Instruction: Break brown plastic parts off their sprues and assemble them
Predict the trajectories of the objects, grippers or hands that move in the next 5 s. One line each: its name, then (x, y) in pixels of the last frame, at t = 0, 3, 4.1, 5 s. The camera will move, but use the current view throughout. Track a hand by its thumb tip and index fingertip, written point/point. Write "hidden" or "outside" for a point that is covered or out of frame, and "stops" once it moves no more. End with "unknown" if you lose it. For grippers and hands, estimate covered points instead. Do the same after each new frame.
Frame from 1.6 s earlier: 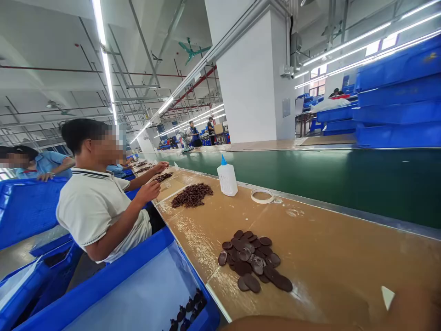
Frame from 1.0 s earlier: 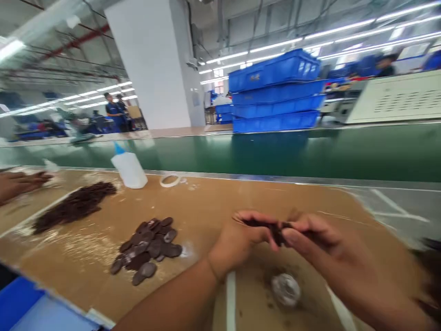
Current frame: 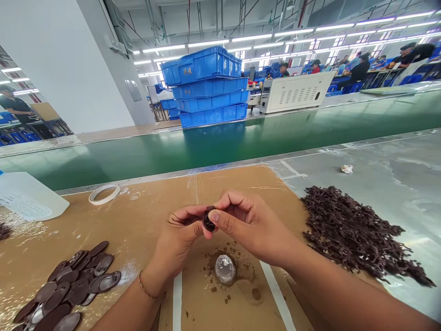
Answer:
brown oval plastic base: hidden (183, 195) (194, 201) (190, 203)
small brown branched plastic part: hidden (318, 193) (267, 197) (224, 242)
left hand: (213, 219)/(209, 210) (186, 200)/(185, 195) (196, 199)/(196, 192) (191, 202)/(190, 198)
right hand: (206, 219)/(219, 222) (320, 196)/(322, 199) (259, 198)/(264, 198) (225, 241)/(226, 240)

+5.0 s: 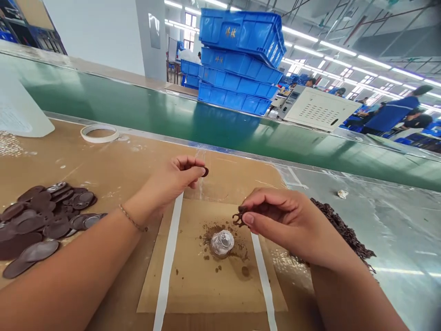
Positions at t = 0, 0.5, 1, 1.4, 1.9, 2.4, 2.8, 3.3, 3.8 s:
brown oval plastic base: (205, 171) (198, 162) (194, 161) (203, 166) (200, 165) (225, 181) (240, 193) stops
small brown branched plastic part: (240, 217) (227, 231) (226, 231) (230, 233) (228, 233) (261, 195) (264, 189) (257, 191) (249, 193)
left hand: (207, 169)/(205, 166) (202, 166)/(204, 162) (206, 167)/(207, 162) (217, 174)/(213, 163) (217, 176)/(213, 165) (237, 194)/(234, 171) (250, 208)/(254, 182) stops
right hand: (242, 216)/(242, 216) (229, 232)/(233, 242) (229, 232)/(235, 242) (232, 235)/(239, 242) (230, 237)/(238, 244) (264, 187)/(260, 191) (274, 184)/(264, 187) (264, 190)/(258, 192) (254, 196)/(252, 194)

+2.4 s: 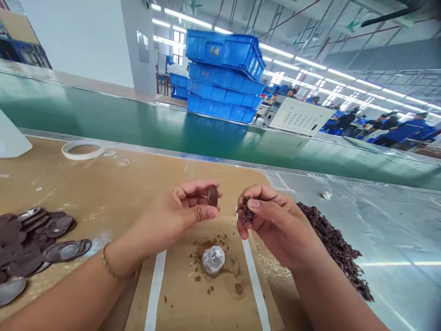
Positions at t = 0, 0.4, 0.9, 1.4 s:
brown oval plastic base: (212, 196) (226, 209) stops
small brown branched plastic part: (247, 210) (248, 204) (241, 208) (235, 208)
left hand: (224, 210)/(221, 185) (236, 224)/(239, 197) stops
right hand: (248, 201)/(246, 205) (256, 200)/(248, 202) (247, 207)/(242, 207) (239, 212)/(237, 210)

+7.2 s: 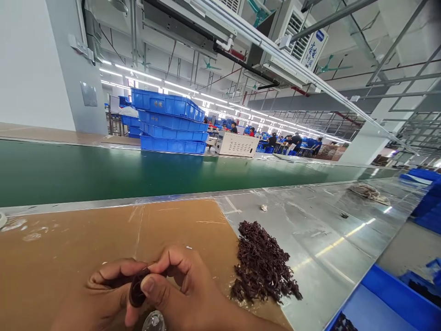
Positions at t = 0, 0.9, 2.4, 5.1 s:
brown oval plastic base: (137, 291) (141, 285) (144, 280) outside
small brown branched plastic part: (142, 282) (146, 277) (149, 274) outside
left hand: (150, 277)/(142, 270) (157, 278)/(147, 276) (156, 277)/(153, 271) unknown
right hand: (146, 282)/(162, 276) (146, 274)/(158, 284) (148, 271)/(159, 282) outside

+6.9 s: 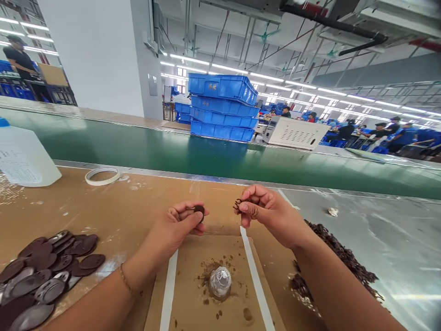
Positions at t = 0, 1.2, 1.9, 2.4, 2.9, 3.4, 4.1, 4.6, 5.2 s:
brown oval plastic base: (199, 212) (191, 212) (192, 218) (193, 218) (192, 218) (199, 212) (221, 234) stops
small brown branched plastic part: (238, 207) (222, 271) (221, 271) (224, 272) (222, 270) (239, 241) (236, 233) (230, 237) (228, 237)
left hand: (206, 209)/(204, 204) (199, 212)/(193, 207) (198, 210)/(193, 209) (199, 211)/(194, 208) (198, 210)/(193, 206) (210, 220)/(205, 202) (228, 247)/(229, 219) (229, 249)/(230, 223) (227, 245)/(228, 226)
right hand: (238, 205)/(241, 202) (221, 266)/(224, 275) (220, 268)/(225, 277) (222, 269)/(228, 279) (221, 271)/(228, 280) (237, 230)/(240, 236) (239, 232)/(236, 231) (233, 236)/(230, 235) (230, 240)/(230, 244)

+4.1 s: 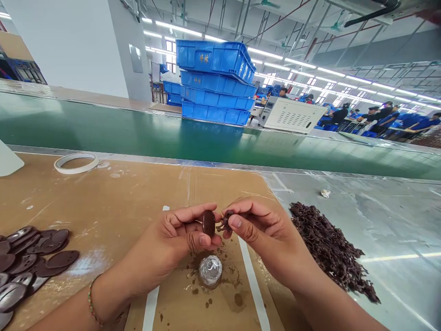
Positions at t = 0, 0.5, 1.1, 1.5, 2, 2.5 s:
brown oval plastic base: (209, 222) (210, 225) (208, 225) (207, 225) (204, 233) (202, 237)
small brown branched plastic part: (226, 222) (218, 226) (216, 227) (213, 229) (212, 233) (211, 234)
left hand: (216, 237)/(218, 206) (218, 239)/(220, 210) (216, 234)/(218, 213) (214, 234)/(216, 213) (213, 234)/(214, 226) (212, 232)/(209, 226)
right hand: (229, 221)/(226, 220) (223, 225)/(218, 225) (219, 229)/(218, 234) (217, 227)/(221, 235) (216, 231)/(225, 241) (215, 238)/(224, 242)

